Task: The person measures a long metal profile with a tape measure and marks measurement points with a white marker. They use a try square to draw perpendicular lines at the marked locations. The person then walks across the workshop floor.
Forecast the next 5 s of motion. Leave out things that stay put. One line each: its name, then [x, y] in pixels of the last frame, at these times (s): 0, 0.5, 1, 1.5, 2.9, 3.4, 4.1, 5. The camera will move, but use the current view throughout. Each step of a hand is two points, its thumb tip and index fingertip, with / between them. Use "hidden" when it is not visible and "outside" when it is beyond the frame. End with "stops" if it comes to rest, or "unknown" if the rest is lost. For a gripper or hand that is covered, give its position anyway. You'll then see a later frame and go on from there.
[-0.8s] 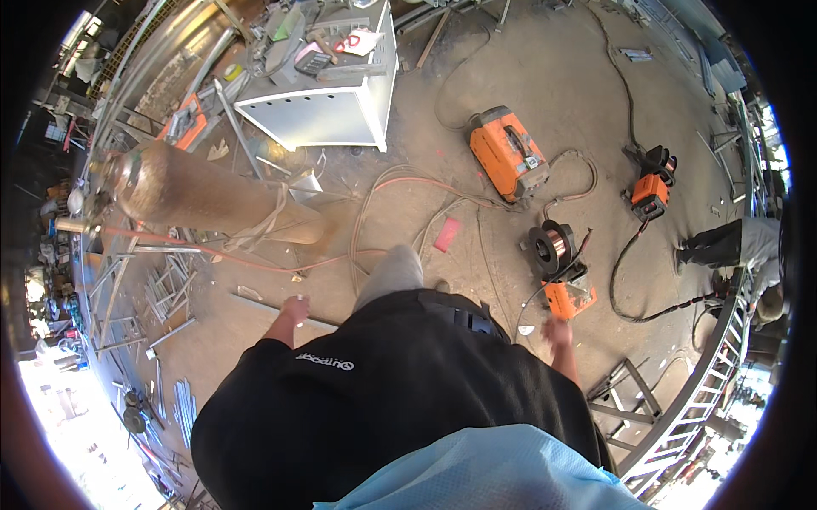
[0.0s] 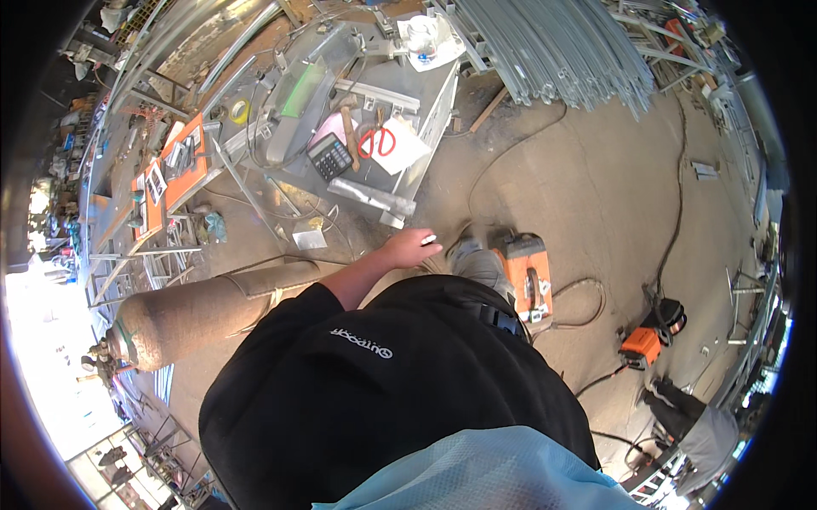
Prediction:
white marker: [428, 240] [520, 159] [618, 132] [707, 135] [735, 176] [705, 155] [752, 181] [759, 169]
left hand: [439, 248]/[427, 244] [531, 168]/[517, 167] [627, 141]/[618, 138] [713, 145]/[711, 146] [734, 178]/[733, 174] [706, 157]/[702, 154] [753, 183]/[751, 179] [760, 173]/[758, 169]
right hand: [531, 344]/[526, 346] [598, 231]/[592, 235] [659, 203]/[653, 204] [626, 312]/[620, 313] [715, 266]/[714, 265] [746, 261]/[744, 261] [742, 253]/[741, 253] [755, 237]/[754, 238]

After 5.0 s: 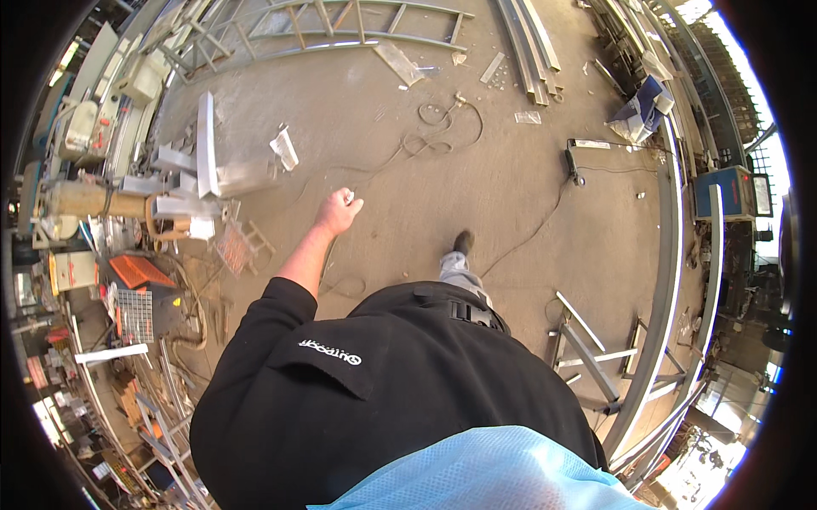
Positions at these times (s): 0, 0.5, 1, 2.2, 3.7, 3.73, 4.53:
white marker: [349, 196] [336, 213] [397, 44] outside outside outside outside
left hand: [358, 205]/[346, 208] [347, 218]/[337, 225] [405, 46]/[395, 51] outside outside outside outside
right hand: [513, 345]/[509, 351] [567, 190]/[563, 196] [564, 140]/[561, 147] outside outside outside outside

